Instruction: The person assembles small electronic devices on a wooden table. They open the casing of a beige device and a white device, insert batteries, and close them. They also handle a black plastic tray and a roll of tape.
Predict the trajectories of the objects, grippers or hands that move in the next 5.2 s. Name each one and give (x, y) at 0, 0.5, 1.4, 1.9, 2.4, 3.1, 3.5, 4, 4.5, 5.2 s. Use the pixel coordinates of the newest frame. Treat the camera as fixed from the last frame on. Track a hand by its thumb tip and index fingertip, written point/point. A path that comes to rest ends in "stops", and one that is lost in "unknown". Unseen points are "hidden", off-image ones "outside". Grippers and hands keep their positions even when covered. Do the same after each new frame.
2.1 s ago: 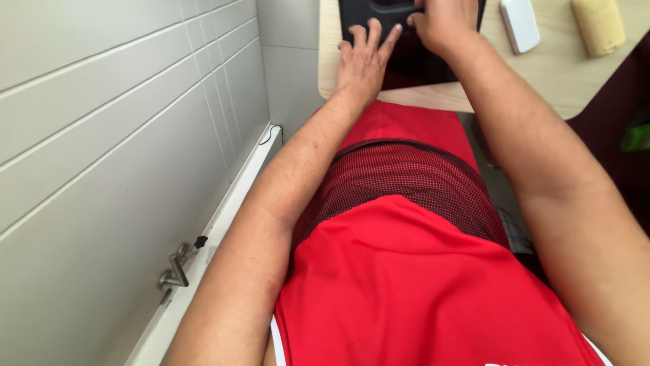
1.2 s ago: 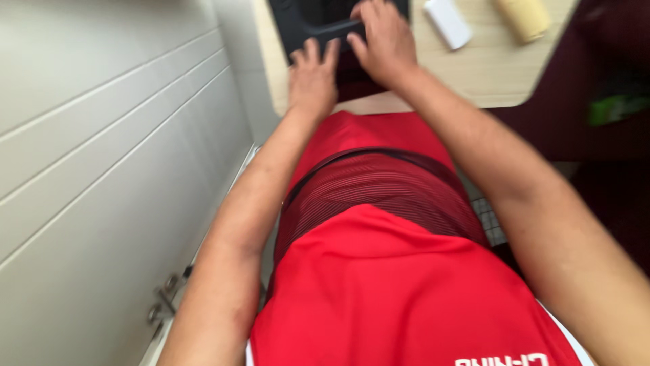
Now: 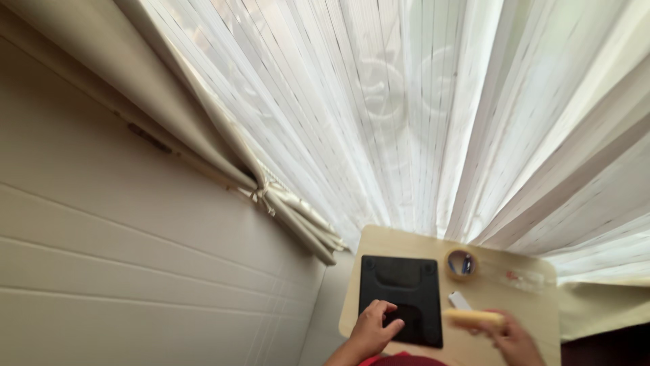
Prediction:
beige remote control: (474, 319) (383, 293) (296, 302) (284, 303) (291, 316) (309, 328) (303, 323) (298, 315) (298, 319) (297, 325)
beige battery cover: (481, 321) (387, 289) (294, 298) (331, 302) (296, 324) hidden hidden (302, 325) (302, 318) (302, 308)
pair of small black batteries: hidden hidden hidden (300, 298) (309, 317) (317, 323) (320, 327) (313, 320) (313, 326) (311, 326)
left hand: (402, 324)/(395, 310) (392, 313)/(399, 305) (305, 316)/(308, 313) (296, 318)/(312, 314) (297, 349)/(317, 332) (314, 354)/(318, 343) (309, 348)/(316, 342) (300, 344)/(316, 333) (307, 346)/(314, 323) (306, 347)/(310, 323)
right hand: (478, 319)/(481, 306) (403, 296)/(410, 281) (303, 309)/(317, 293) (355, 312)/(369, 298) (327, 327)/(337, 312) (309, 335)/(310, 316) (301, 332)/(300, 323) (329, 309)/(327, 305) (325, 322)/(322, 321) (320, 329)/(317, 323)

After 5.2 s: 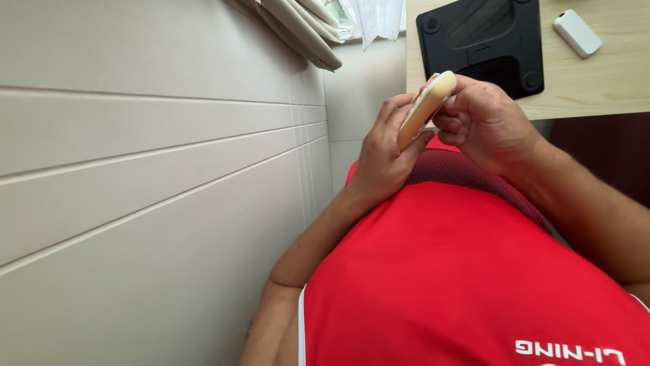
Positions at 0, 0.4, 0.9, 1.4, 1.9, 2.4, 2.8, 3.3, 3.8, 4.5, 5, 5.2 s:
beige remote control: (426, 109) (419, 104) (427, 109) (426, 107) (452, 101) (522, 101) (540, 90) (597, 79) (634, 57) outside outside (643, 19)
beige battery cover: (432, 79) hidden hidden hidden (437, 87) (498, 86) (572, 94) (611, 95) (648, 59) outside (640, 18) (631, 16)
pair of small black batteries: (428, 105) (427, 105) (438, 107) (448, 109) (478, 104) (556, 104) (608, 104) (641, 94) outside outside hidden hidden
left hand: (432, 133)/(426, 102) (430, 131)/(425, 103) (429, 134)/(424, 102) (429, 132)/(424, 105) (448, 127)/(443, 97) (503, 129)/(504, 96) (548, 119)/(546, 103) (604, 103)/(597, 96) (640, 85)/(616, 79) outside/(647, 77) (563, 87)/(544, 83) (555, 91)/(537, 90)
right hand: (443, 102)/(432, 98) (440, 95)/(429, 98) (449, 97)/(428, 100) (453, 96)/(423, 87) (460, 99)/(454, 85) (527, 102)/(539, 84) (612, 77)/(604, 83) (613, 88)/(602, 94) outside outside outside outside

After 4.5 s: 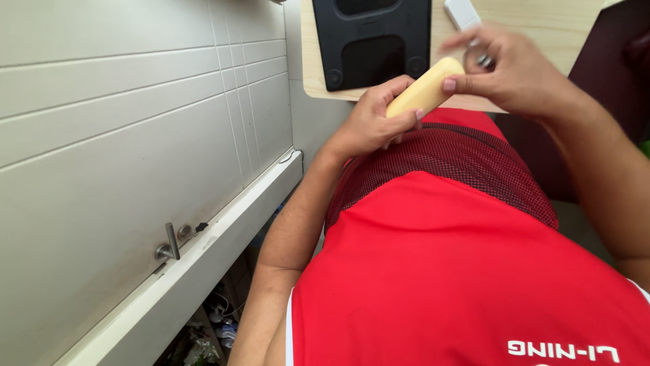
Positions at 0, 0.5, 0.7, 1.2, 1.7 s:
beige remote control: (424, 91) (524, 17) (536, 6) outside outside
beige battery cover: (433, 86) (515, 9) outside outside outside
left hand: (423, 110)/(425, 101) (400, 89)/(395, 80) (399, 91)/(394, 85) (396, 89)/(393, 85) (391, 92)/(387, 86)
right hand: (445, 86)/(450, 62) (545, 25)/(531, 38) (559, 10)/(545, 29) (505, 35)/(538, 16) (471, 48)/(490, 32)

